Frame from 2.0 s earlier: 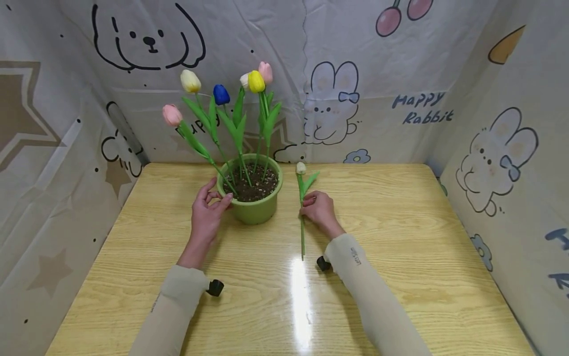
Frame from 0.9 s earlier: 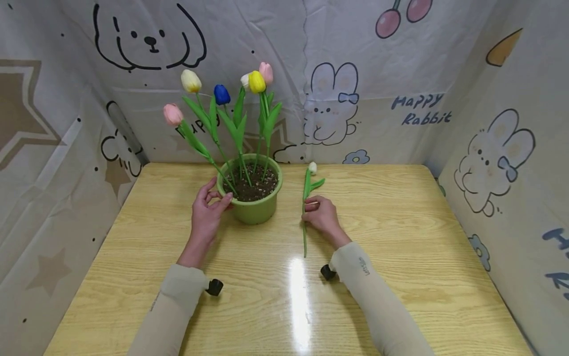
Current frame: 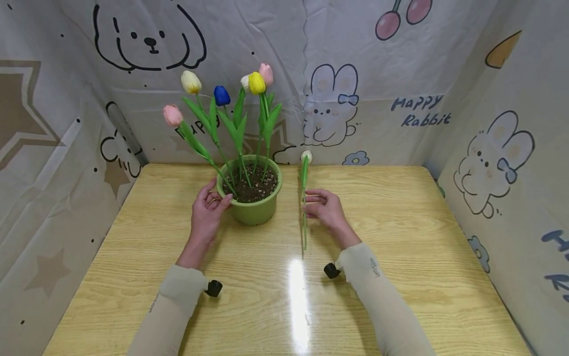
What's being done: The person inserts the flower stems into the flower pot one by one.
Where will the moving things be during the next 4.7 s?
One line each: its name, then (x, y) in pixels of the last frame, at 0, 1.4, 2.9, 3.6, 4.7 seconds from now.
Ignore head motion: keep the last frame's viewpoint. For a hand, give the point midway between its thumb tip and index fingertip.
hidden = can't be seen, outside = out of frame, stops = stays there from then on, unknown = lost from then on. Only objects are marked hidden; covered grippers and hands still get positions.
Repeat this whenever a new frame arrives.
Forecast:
white artificial tulip: (304, 192) (319, 155) (317, 137) (312, 135) (295, 141)
green flower pot with tulips: (252, 194) (261, 199) (262, 199) (263, 200) hidden
left hand: (226, 186) (235, 192) (237, 194) (239, 195) unknown
right hand: (304, 199) (313, 171) (305, 157) (297, 157) (285, 170)

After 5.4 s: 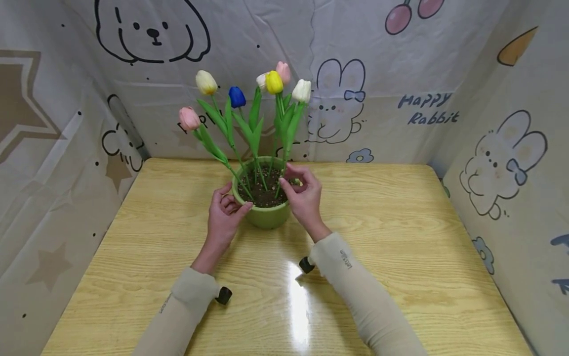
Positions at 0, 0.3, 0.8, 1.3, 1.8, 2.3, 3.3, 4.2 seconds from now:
right hand: (283, 172) (281, 174) (282, 174) (281, 170) (279, 174) (276, 177) (278, 175) (296, 176)

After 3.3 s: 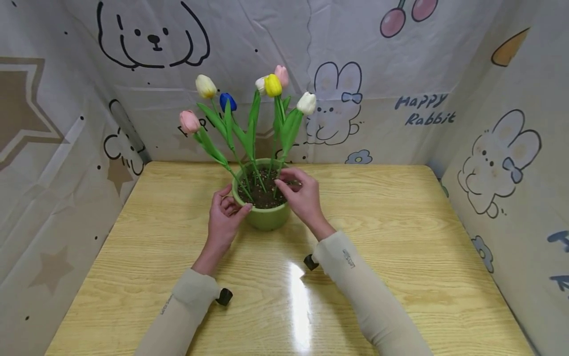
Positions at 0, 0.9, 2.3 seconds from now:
left hand: (242, 194) (241, 193) (168, 192)
right hand: (277, 177) (295, 177) (382, 179)

